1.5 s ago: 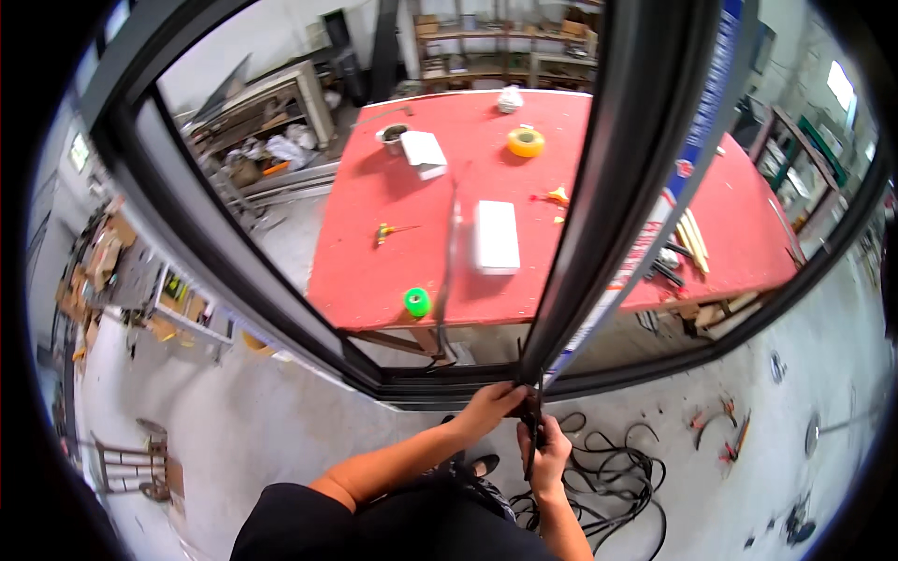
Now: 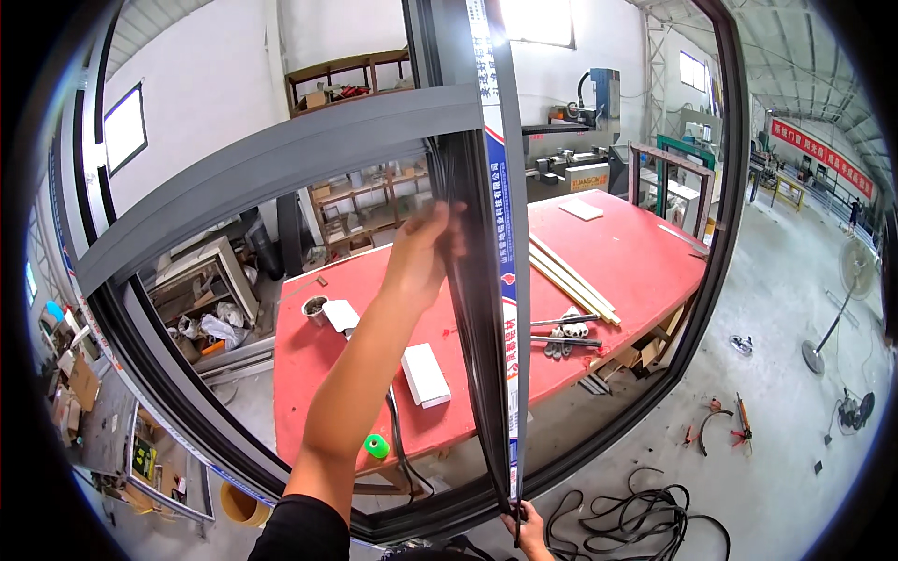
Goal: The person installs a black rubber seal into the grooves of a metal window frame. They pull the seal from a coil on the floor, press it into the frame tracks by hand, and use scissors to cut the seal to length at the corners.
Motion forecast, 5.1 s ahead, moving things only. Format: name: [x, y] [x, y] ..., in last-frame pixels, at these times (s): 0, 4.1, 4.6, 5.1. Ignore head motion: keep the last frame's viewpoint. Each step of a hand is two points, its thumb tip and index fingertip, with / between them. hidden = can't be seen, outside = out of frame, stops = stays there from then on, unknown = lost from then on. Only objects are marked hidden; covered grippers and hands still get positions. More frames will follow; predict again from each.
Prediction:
black scissors: [518, 519] [478, 511] [479, 512] [549, 542]
long coiled black rubber seal: [629, 522] outside outside outside
right hand: [500, 517]/[513, 504] [491, 503]/[476, 503] [491, 504]/[477, 505] [549, 535]/[547, 533]

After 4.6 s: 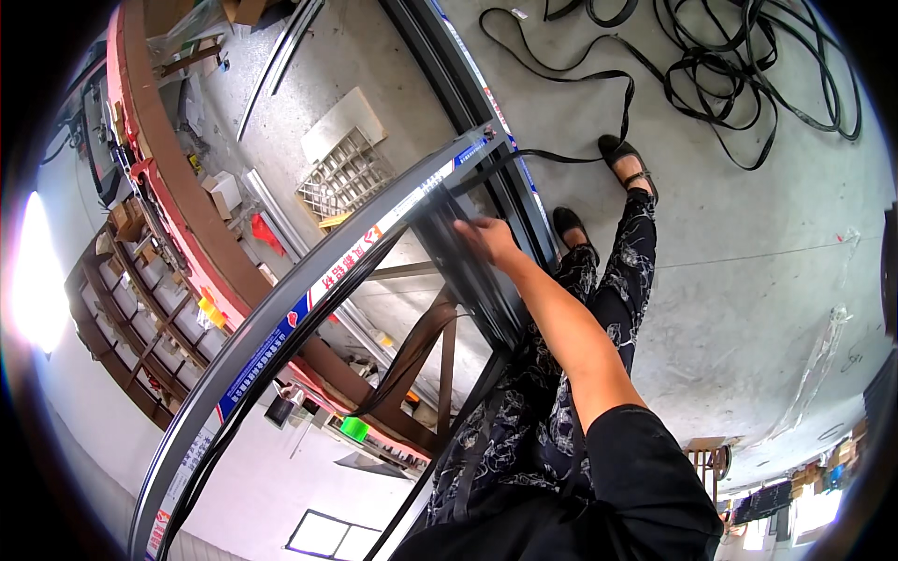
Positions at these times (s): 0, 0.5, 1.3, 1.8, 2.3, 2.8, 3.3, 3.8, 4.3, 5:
black scissors: [474, 236] [508, 265] outside outside outside outside [284, 535] [297, 542] [281, 523] [449, 467]
long coiled black rubber seal: [723, 63] hidden hidden hidden hidden hidden outside outside outside [250, 523]
long cut black seal strips: hidden hidden hidden hidden hidden hidden [246, 461] [272, 416] [300, 410] [300, 410]
right hand: [456, 222]/[463, 230] [471, 278]/[478, 247] outside outside outside outside [298, 539]/[275, 519] [313, 542]/[296, 531] [299, 529]/[270, 515] [478, 492]/[436, 456]

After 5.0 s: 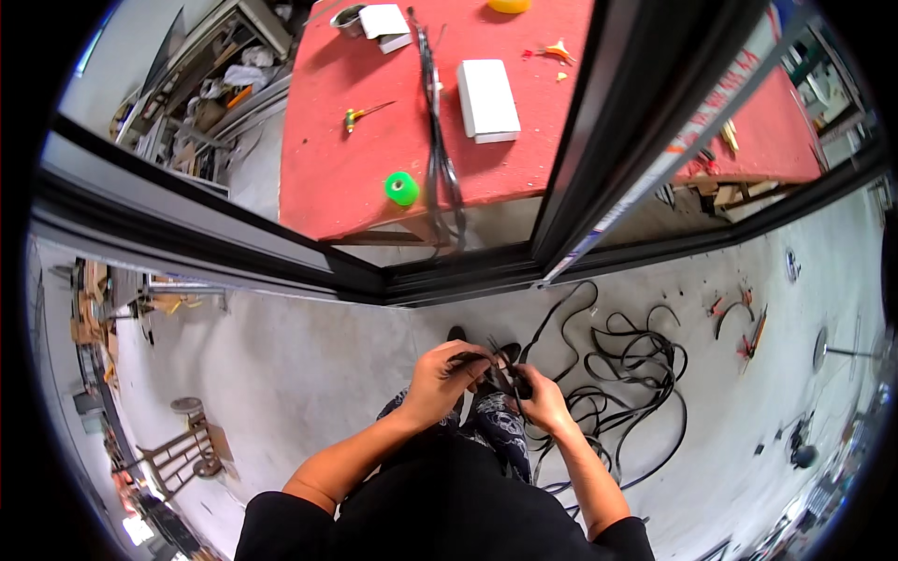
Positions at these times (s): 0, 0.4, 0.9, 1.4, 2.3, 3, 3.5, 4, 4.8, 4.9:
black scissors: [511, 376] [611, 341] hidden hidden hidden hidden hidden hidden hidden hidden
long coiled black rubber seal: [624, 379] [444, 272] hidden hidden hidden hidden hidden hidden hidden hidden
left hand: [483, 364]/[490, 360] [235, 220]/[259, 216] unknown
right hand: [507, 398]/[517, 368] [597, 349]/[611, 324] unknown

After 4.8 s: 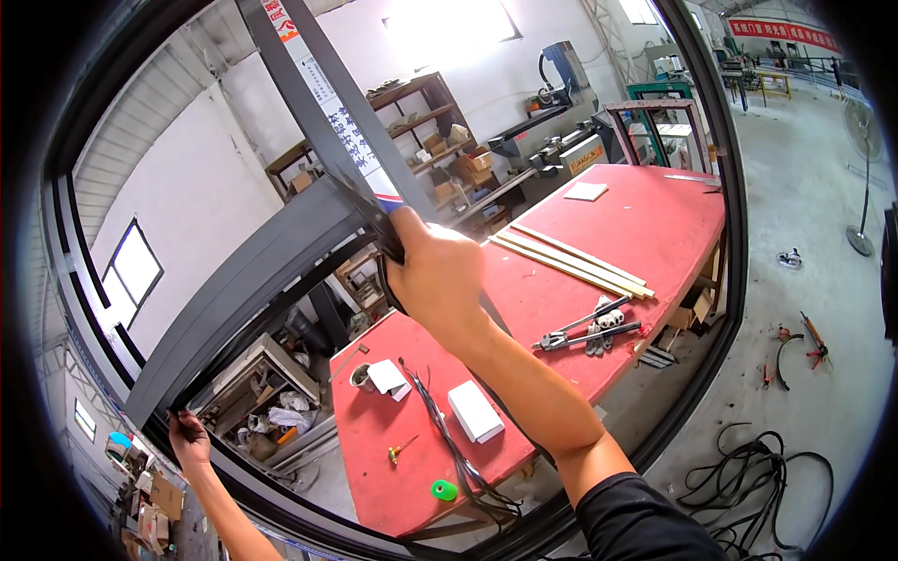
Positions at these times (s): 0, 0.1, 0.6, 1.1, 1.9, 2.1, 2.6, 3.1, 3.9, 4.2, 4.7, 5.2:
black scissors: [376, 224] [375, 224] [378, 222] [378, 237] [480, 367] [513, 372] [500, 490] [493, 492] [503, 509] [516, 481] [487, 486] [468, 490]
long coiled black rubber seal: [302, 288] [301, 287] [298, 292] [383, 331] [556, 461] [527, 454] [621, 509] [623, 511] [617, 519] [625, 513] [605, 522] [601, 526]
short cut black seal strips: hidden hidden hidden hidden hidden hidden hidden hidden hidden [435, 531] [430, 527] [428, 485]
left hand: [170, 411]/[177, 404] [170, 410]/[177, 404] [170, 409]/[178, 405] [301, 422]/[311, 432] [469, 398]/[468, 390] [459, 417]/[465, 414] [441, 452]/[446, 453] [453, 474]/[456, 474] [448, 494]/[460, 488] [431, 484]/[447, 484] [413, 479]/[433, 465] [402, 476]/[425, 457]
right hand: [395, 248]/[408, 233] [393, 248]/[407, 234] [395, 247]/[408, 231] [400, 260]/[408, 245] [487, 386]/[479, 359] [486, 374]/[487, 339] [482, 500]/[485, 488] [477, 502]/[482, 493] [495, 526]/[504, 519] [495, 491]/[494, 478] [466, 500]/[464, 488] [448, 495]/[450, 491]

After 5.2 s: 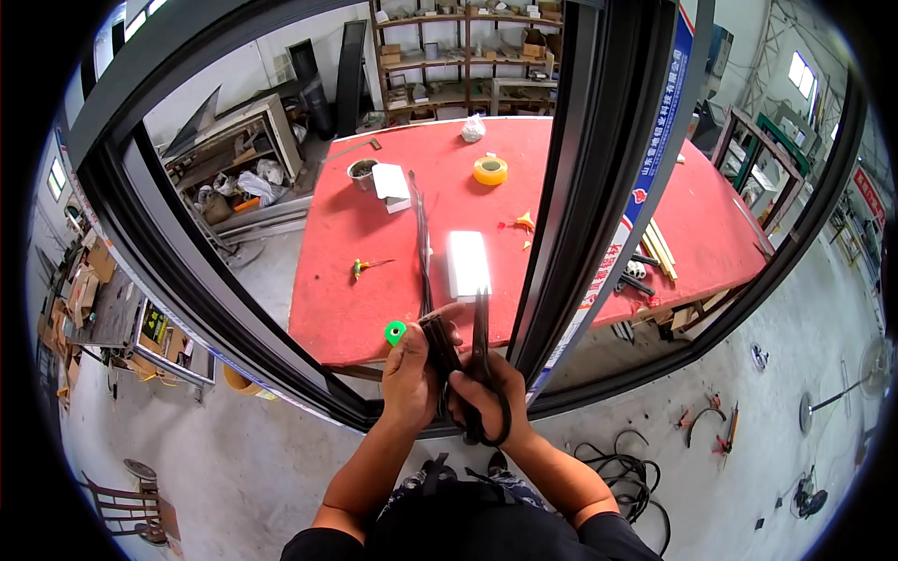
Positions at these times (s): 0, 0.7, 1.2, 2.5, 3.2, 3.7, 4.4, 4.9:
black scissors: [481, 376] [455, 315] [532, 390] [521, 386] [465, 441] [467, 434] [516, 455] [610, 497]
long coiled black rubber seal: [617, 488] [621, 487] [589, 501] [586, 526] [599, 507] [595, 510] [602, 513] [574, 473]
short cut black seal strips: [439, 351] [407, 271] [383, 321] [469, 445] [398, 419] [399, 422] [440, 424] [604, 464]
left hand: [418, 328]/[450, 312] [372, 186]/[410, 193] [249, 200]/[263, 201] [495, 405]/[499, 381] [415, 395]/[412, 416] [413, 414]/[423, 410] [470, 419]/[472, 418] [597, 460]/[598, 462]
right hand: [457, 373]/[456, 366] [416, 340]/[428, 300] [512, 409]/[513, 390] [505, 395]/[502, 397] [439, 453]/[423, 451] [431, 447]/[429, 439] [478, 464]/[482, 468] [582, 491]/[577, 491]

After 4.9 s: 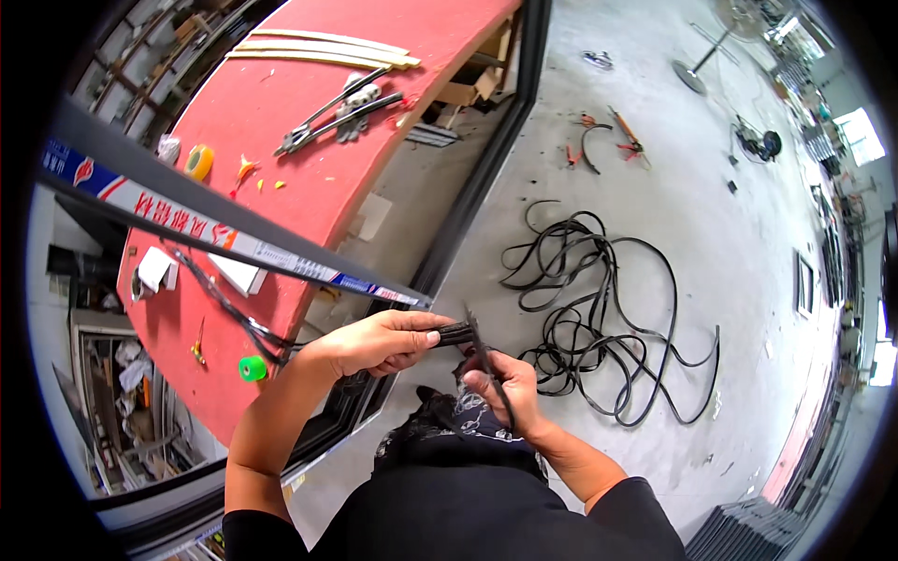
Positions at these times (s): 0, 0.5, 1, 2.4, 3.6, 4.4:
black scissors: [487, 367] [492, 316] [300, 315] [242, 301] [242, 301] hidden
long coiled black rubber seal: [596, 316] [596, 316] [596, 316] [596, 316] [383, 288] [119, 427]
short cut black seal strips: [449, 334] [160, 363] [139, 526] hidden hidden hidden
left hand: [433, 339]/[451, 328] [348, 317]/[392, 324] [282, 466]/[292, 452] [209, 447]/[216, 452] [130, 331]/[117, 340] [121, 472]/[127, 461]
right hand: [464, 373]/[466, 369] [475, 318]/[473, 315] [300, 316]/[299, 304] [223, 463]/[213, 463] [320, 285]/[320, 277] unknown

